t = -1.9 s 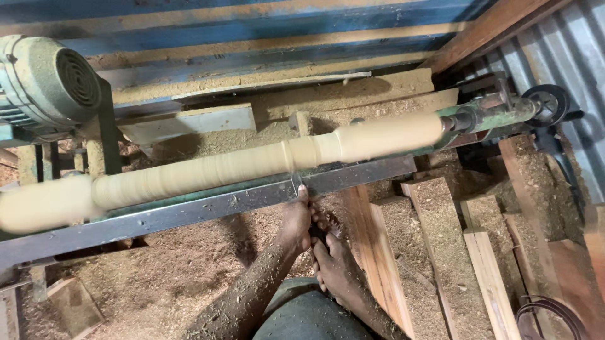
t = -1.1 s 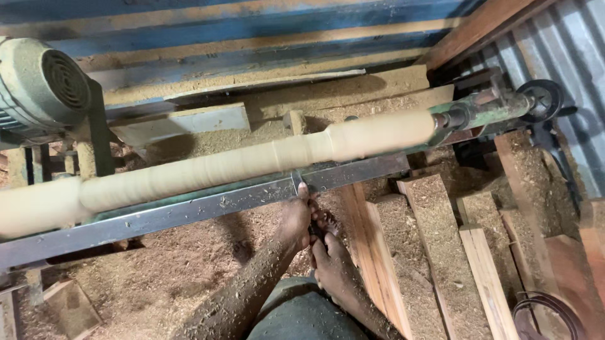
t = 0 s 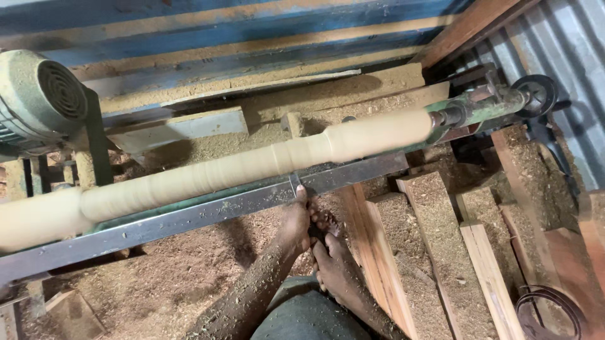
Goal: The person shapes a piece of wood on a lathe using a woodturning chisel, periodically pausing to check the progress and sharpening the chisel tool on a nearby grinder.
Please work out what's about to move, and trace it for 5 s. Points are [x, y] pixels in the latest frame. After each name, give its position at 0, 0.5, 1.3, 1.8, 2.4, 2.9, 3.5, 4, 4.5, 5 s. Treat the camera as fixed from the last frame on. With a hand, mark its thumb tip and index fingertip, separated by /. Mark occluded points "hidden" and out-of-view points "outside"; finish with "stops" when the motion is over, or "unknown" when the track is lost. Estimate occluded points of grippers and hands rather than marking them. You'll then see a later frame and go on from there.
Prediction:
woodturning chisel with dark handle: [313, 229] [307, 230] [319, 226] [330, 221] [322, 225] [314, 227] [311, 225] [312, 229] [314, 223] [333, 227]
left hand: [299, 190]/[310, 204] [289, 190]/[304, 204] [305, 188]/[317, 201] [320, 184]/[330, 197] [309, 185]/[326, 199] [301, 186]/[319, 200] [296, 187]/[314, 200] [292, 189]/[307, 205] [284, 192]/[302, 205] [328, 189]/[338, 201]
right hand: [313, 242]/[311, 247] [309, 245]/[309, 246] [322, 240]/[319, 241] [332, 237]/[329, 244] [325, 240]/[325, 238] [316, 242]/[318, 235] [313, 240]/[312, 238] [316, 239]/[316, 247] [321, 234]/[318, 239] [334, 243]/[331, 246]

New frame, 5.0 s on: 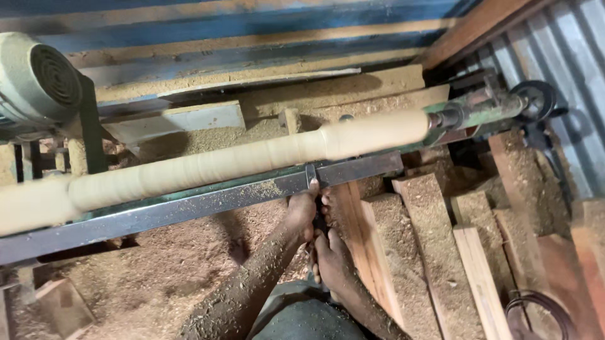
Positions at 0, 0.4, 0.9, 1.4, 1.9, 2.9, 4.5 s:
woodturning chisel with dark handle: [319, 221] [322, 213] [311, 214] [299, 222] [279, 232] [217, 249] [310, 226]
left hand: [314, 184]/[324, 195] [303, 179]/[319, 191] [306, 180]/[323, 188] [292, 183]/[306, 197] [271, 191]/[289, 201] [216, 203]/[234, 215] [295, 187]/[310, 199]
right hand: [319, 237]/[316, 240] [328, 223]/[322, 231] [313, 229]/[311, 225] [299, 236]/[296, 234] [278, 246]/[276, 246] [210, 267]/[210, 266] [309, 238]/[303, 245]

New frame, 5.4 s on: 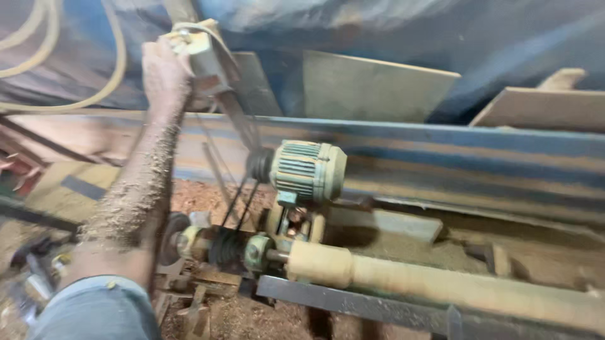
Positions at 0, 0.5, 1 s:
woodturning chisel with dark handle: [455, 328] outside outside
left hand: [178, 52]/[163, 44] [399, 295]/[395, 303] [479, 311]/[492, 338]
right hand: [385, 318]/[384, 321] outside outside

